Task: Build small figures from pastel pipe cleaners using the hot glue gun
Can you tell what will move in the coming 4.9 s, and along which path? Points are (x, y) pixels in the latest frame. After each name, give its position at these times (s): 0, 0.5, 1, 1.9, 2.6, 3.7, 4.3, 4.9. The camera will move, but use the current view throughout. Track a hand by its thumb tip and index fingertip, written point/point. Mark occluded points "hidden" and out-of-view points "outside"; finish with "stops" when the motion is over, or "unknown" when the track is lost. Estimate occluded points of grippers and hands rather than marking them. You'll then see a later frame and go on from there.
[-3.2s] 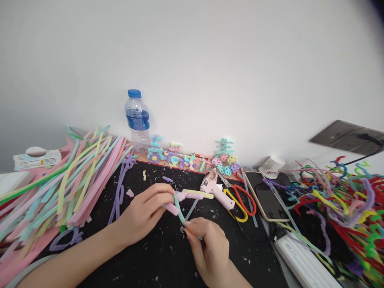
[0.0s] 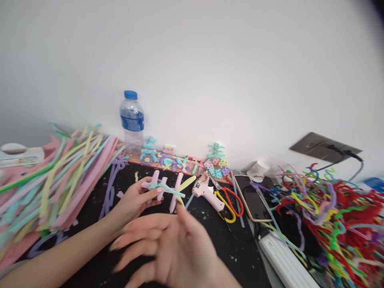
pink, teal and yellow pipe cleaner figure: (169, 190) (166, 186) (172, 196) (171, 198) (172, 200) (172, 226) (173, 229) (173, 223)
left hand: (163, 189)/(158, 186) (161, 186)/(157, 183) (167, 195)/(164, 191) (166, 194)/(164, 195) (169, 202)/(167, 194) (169, 221)/(164, 214) (171, 224)/(169, 218) (171, 214)/(173, 212)

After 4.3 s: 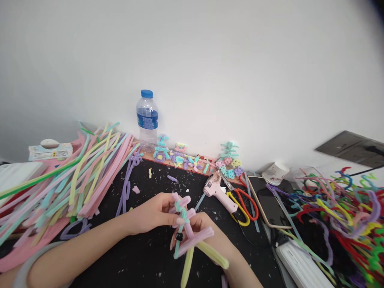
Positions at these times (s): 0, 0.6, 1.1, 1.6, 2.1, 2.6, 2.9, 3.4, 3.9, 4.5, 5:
pink, teal and yellow pipe cleaner figure: (188, 227) (186, 220) (187, 213) (183, 196) (186, 196) (184, 196) (184, 192) (181, 187) stops
pink hot glue gun: (218, 191) (218, 191) (218, 191) (218, 191) (218, 191) (218, 191) (218, 191) (216, 186) (230, 193) (210, 205) (210, 205)
left hand: (185, 221)/(183, 215) (185, 212)/(187, 210) (184, 205)/(182, 205) (179, 189)/(177, 191) (182, 195)/(181, 194) (181, 196)/(180, 194) (180, 192)/(179, 191) (176, 184)/(175, 184) (174, 181)/(174, 185) (177, 188)/(177, 189) (176, 188)/(177, 189)
right hand: (176, 239)/(173, 248) (184, 222)/(180, 225) (187, 220)/(186, 219) (207, 220)/(206, 205) (191, 209)/(187, 207) (199, 187)/(192, 186) (204, 170)/(200, 166) (224, 199)/(224, 188) (220, 197)/(217, 192) (201, 211)/(201, 216) (201, 210)/(200, 215)

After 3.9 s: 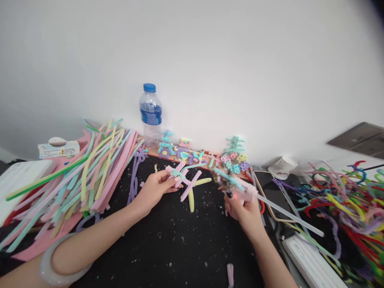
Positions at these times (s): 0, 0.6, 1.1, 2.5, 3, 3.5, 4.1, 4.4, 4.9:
pink, teal and yellow pipe cleaner figure: (186, 181) (187, 182) (187, 182) (184, 177) (173, 163) (194, 200) (192, 197) (190, 195) (187, 193)
pink hot glue gun: (239, 190) (219, 201) (219, 202) (214, 203) (216, 185) (217, 188) stops
left hand: (181, 178)/(181, 181) (184, 184)/(184, 185) (184, 185)/(184, 186) (178, 175)/(177, 179) (167, 164)/(167, 167) (189, 195)/(192, 194) (187, 187)/(188, 190) (186, 186)/(186, 188) (184, 184)/(179, 192)
right hand: (228, 193)/(224, 188) (209, 206)/(209, 211) (208, 205)/(207, 210) (207, 208)/(210, 217) (222, 194)/(223, 180) (217, 190)/(212, 188) (209, 184)/(202, 184) (204, 192)/(199, 195) (193, 207)/(190, 212)

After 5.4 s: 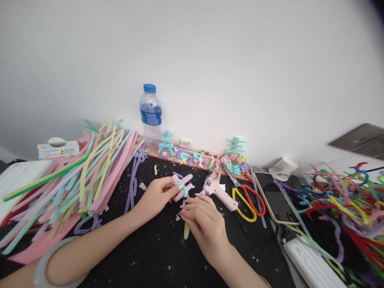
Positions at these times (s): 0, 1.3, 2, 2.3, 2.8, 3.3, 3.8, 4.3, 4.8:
pink, teal and yellow pipe cleaner figure: (185, 194) (185, 193) (185, 193) (185, 193) (185, 192) (184, 191) (185, 192) (184, 191) (184, 184)
left hand: (183, 186)/(177, 194) (183, 184)/(175, 197) (184, 184)/(176, 196) (184, 188)/(181, 190) (183, 186)/(179, 189) (183, 186)/(179, 190) (185, 190)/(184, 185) (184, 192)/(183, 185) (180, 179)/(179, 177)
right hand: (186, 213)/(184, 219) (187, 215)/(182, 221) (190, 214)/(181, 220) (191, 215)/(182, 221) (188, 215)/(180, 221) (189, 213)/(181, 220) (187, 212)/(182, 219) (188, 212)/(181, 219) (204, 209)/(200, 198)

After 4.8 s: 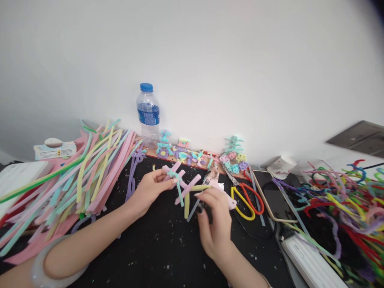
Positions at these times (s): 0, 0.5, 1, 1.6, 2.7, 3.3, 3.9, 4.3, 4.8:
pink, teal and yellow pipe cleaner figure: (182, 183) (188, 203) (192, 211) (190, 205) (188, 206) (187, 202) (183, 199) (184, 201) (189, 203)
left hand: (178, 179)/(177, 176) (186, 196)/(188, 187) (189, 202)/(189, 195) (188, 200)/(188, 194) (187, 201)/(189, 194) (187, 195)/(188, 185) (184, 190)/(184, 180) (187, 195)/(186, 183) (188, 196)/(190, 186)
right hand: (202, 208)/(198, 197) (187, 213)/(184, 209) (186, 223)/(180, 221) (187, 206)/(185, 213) (199, 193)/(203, 205) (200, 194)/(204, 203) (200, 195)/(196, 199) (199, 198)/(197, 203) (204, 193)/(203, 197)

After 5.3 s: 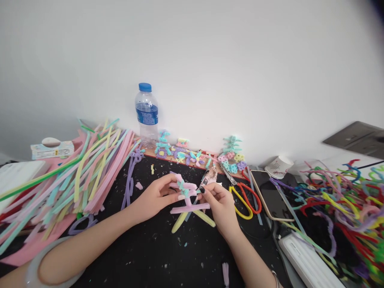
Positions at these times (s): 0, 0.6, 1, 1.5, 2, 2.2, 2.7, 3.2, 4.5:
pink, teal and yellow pipe cleaner figure: (188, 200) (185, 197) (186, 196) (188, 197) (188, 194) (189, 193) (190, 198) (179, 173) (182, 180)
pink hot glue gun: (211, 179) (211, 179) (211, 179) (211, 179) (211, 179) (211, 179) (211, 179) (211, 184) (211, 194)
left hand: (184, 194)/(184, 186) (172, 180)/(187, 176) (183, 187)/(184, 175) (186, 197)/(190, 196) (186, 192)/(185, 197) (188, 195)/(185, 198) (188, 200)/(184, 202) (173, 173)/(173, 179) (179, 180)/(180, 181)
right hand: (202, 189)/(202, 194) (205, 207)/(196, 202) (195, 210)/(184, 207) (201, 202)/(195, 201) (198, 204)/(192, 205) (200, 204)/(195, 205) (206, 198)/(200, 198) (217, 194)/(218, 179) (204, 199)/(200, 200)

